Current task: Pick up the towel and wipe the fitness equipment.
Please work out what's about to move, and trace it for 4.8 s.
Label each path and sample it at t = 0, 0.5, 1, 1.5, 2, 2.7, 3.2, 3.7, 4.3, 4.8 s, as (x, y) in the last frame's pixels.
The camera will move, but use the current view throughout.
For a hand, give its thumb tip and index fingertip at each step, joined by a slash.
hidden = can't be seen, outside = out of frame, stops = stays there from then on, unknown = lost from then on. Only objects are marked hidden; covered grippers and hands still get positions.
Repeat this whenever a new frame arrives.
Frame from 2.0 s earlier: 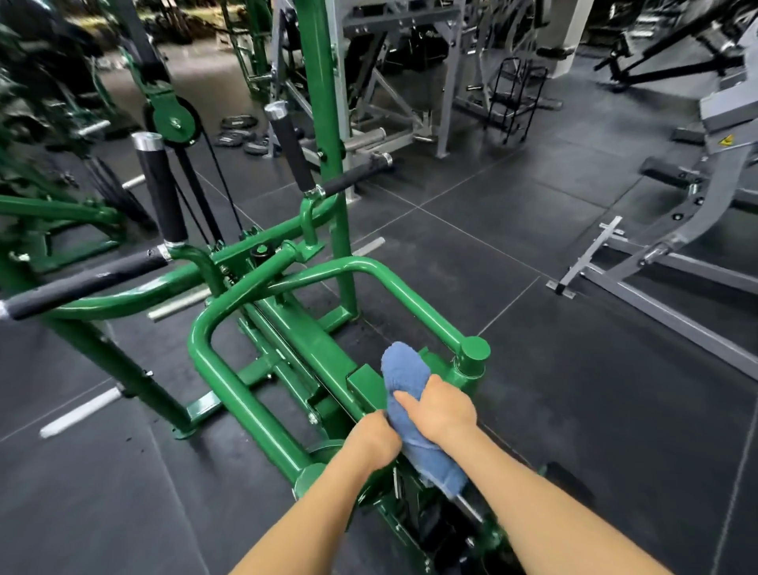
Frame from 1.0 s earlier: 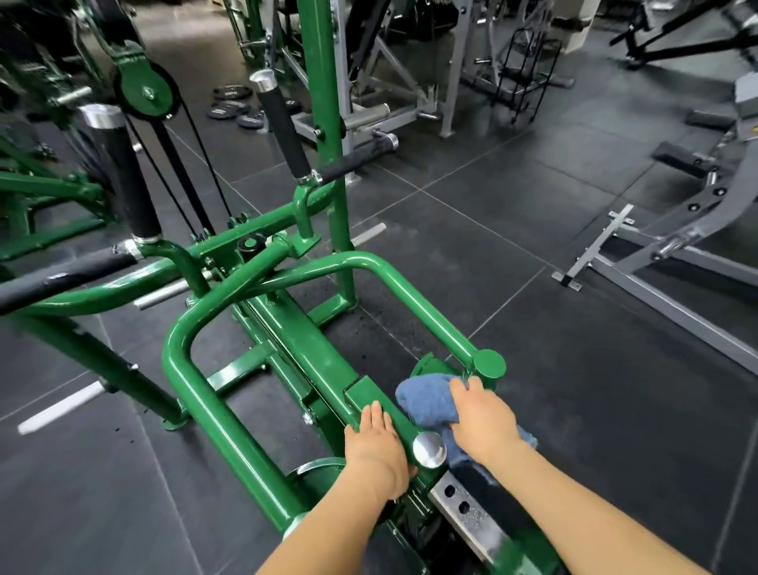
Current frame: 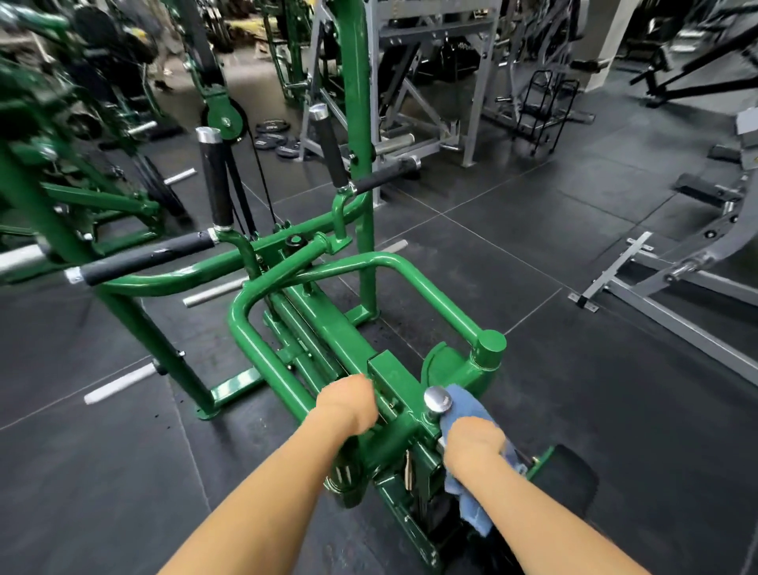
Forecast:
blue towel: (476, 448) (386, 445) (391, 472) (396, 441) (380, 379) (390, 387) (386, 377) (393, 416) (421, 404) (438, 462)
left hand: (362, 401)/(361, 402) (349, 399)/(347, 408) (350, 391)/(347, 410) (349, 391)/(346, 407) (339, 366)/(335, 364) (334, 379)/(333, 393) (346, 377)/(342, 385) (344, 373)/(344, 380) (344, 372)/(339, 384) (340, 377)/(336, 392)
right hand: (459, 436)/(462, 433) (385, 430)/(408, 408) (366, 456)/(369, 420) (384, 440)/(402, 404) (377, 394)/(388, 351) (380, 413)/(383, 364) (372, 388)/(382, 346) (378, 426)/(390, 394) (406, 412)/(424, 362) (444, 440)/(494, 423)

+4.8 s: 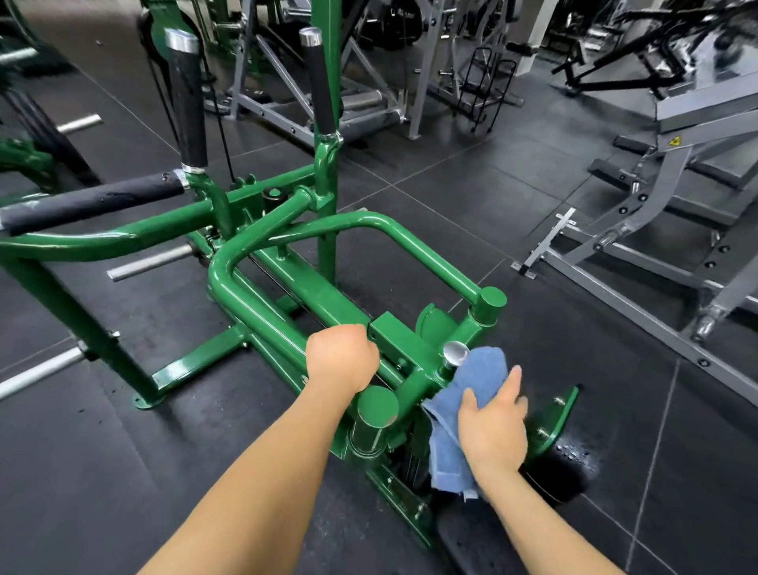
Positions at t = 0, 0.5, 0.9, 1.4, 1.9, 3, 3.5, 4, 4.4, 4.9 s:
blue towel: (465, 415) (472, 428) (492, 398) (491, 401) (473, 428) (426, 425) (402, 460) (370, 496) (368, 449) (366, 458)
left hand: (356, 339)/(354, 354) (358, 339)/(352, 358) (360, 339)/(352, 357) (359, 341)/(354, 356) (357, 342)/(352, 359) (353, 344)/(369, 339) (358, 415)/(309, 401) (343, 448)/(349, 448) (342, 425)/(338, 416) (336, 431)/(348, 432)
right hand: (471, 392)/(517, 372) (472, 417)/(479, 381) (482, 397)/(512, 350) (478, 414)/(494, 356) (453, 436)/(459, 376) (429, 414)/(421, 356) (389, 524)/(354, 441) (379, 466)/(415, 429) (385, 443)/(415, 408) (370, 460)/(400, 428)

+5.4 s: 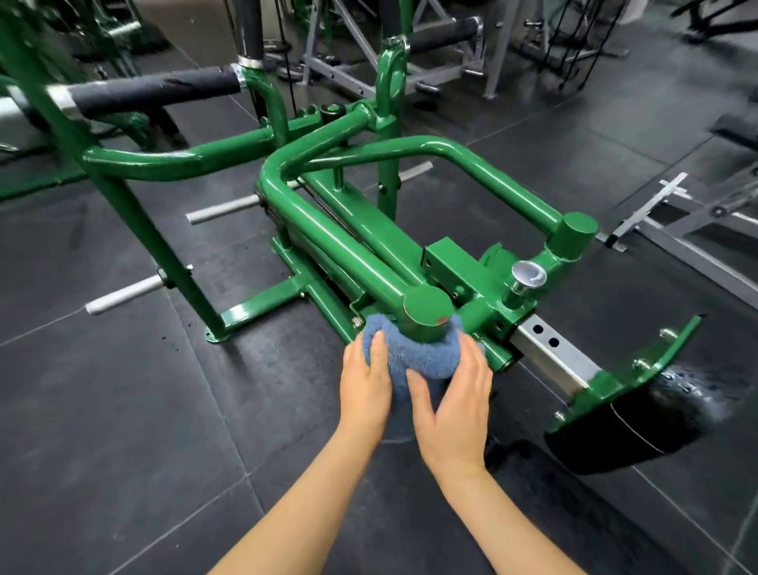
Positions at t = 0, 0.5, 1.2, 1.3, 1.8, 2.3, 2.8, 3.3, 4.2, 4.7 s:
blue towel: (412, 362) (411, 423) (416, 363) (421, 365) (415, 397) (458, 393) (377, 443) (351, 327) (355, 319) (342, 340)
left hand: (379, 332)/(388, 324) (381, 396)/(387, 387) (376, 356)/(376, 339) (376, 351)/(375, 335) (381, 393)/(372, 388) (424, 403)/(408, 404) (353, 389)/(356, 383) (373, 314)/(374, 287) (399, 346)/(411, 346) (364, 345)/(385, 344)
right hand: (414, 360)/(459, 325) (430, 420)/(442, 396) (429, 371)/(458, 340) (423, 372)/(455, 341) (427, 410)/(451, 378) (449, 389)/(458, 353) (382, 437)/(416, 413) (342, 344)/(374, 343) (367, 358)/(395, 339) (355, 359)/(375, 355)

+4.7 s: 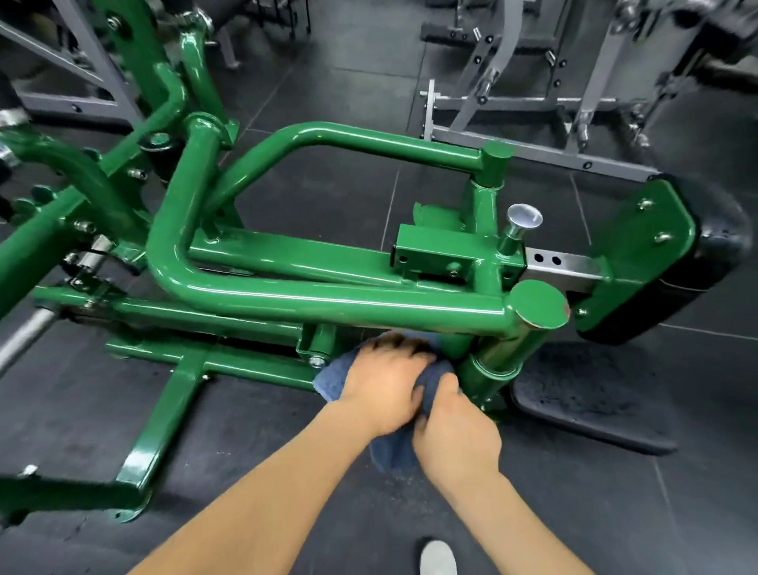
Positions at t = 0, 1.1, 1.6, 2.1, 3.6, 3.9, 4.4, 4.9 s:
blue towel: (391, 397) (388, 388) (388, 401) (400, 388) (403, 354) (387, 386) (399, 340) (408, 301)
left hand: (423, 384)/(427, 366) (395, 321)/(390, 308) (388, 354)/(394, 352) (383, 317)/(385, 315) (379, 327)/(387, 332) (342, 344)/(348, 343) (301, 336)/(299, 319) (326, 288)/(337, 247)
right hand: (426, 405)/(440, 385) (388, 334)/(401, 309) (393, 363)/(397, 346) (403, 339)/(407, 324) (401, 323)/(434, 306) (374, 360)/(384, 363) unknown

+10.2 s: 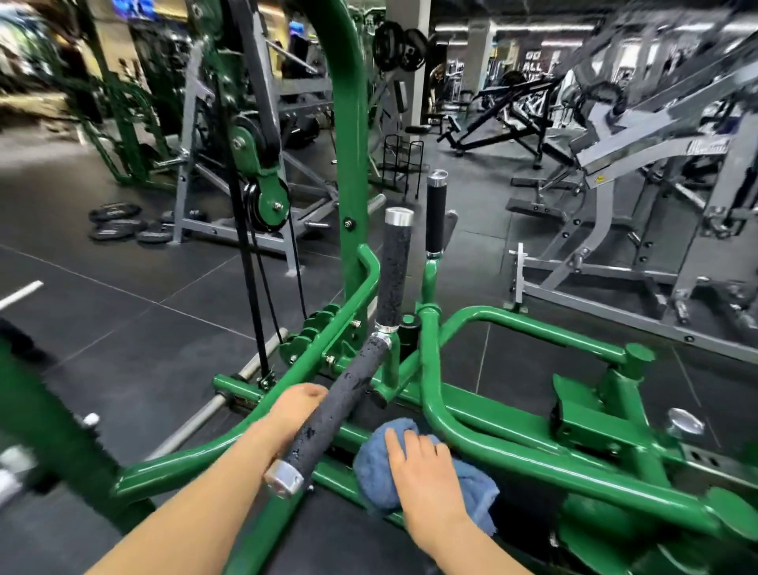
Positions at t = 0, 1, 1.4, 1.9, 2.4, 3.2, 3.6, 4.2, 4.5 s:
blue towel: (417, 474) (431, 428) (443, 447) (418, 331) (375, 280) (382, 328) (399, 231) (411, 253) (400, 239)
left hand: (336, 403)/(332, 412) (342, 402)/(334, 390) (361, 403)/(343, 387) (373, 377)/(349, 356) (339, 265)/(354, 263) (394, 217)/(405, 241) (387, 209)/(404, 220) (386, 234)/(410, 238) (371, 208)/(408, 220)
right hand: (411, 476)/(390, 414) (402, 400)/(437, 354) (413, 432)/(426, 374) (408, 320)/(439, 273) (358, 267)/(392, 253) (380, 320)/(400, 281) (367, 226)/(390, 173) (377, 226)/(385, 209) (373, 198)/(381, 193)

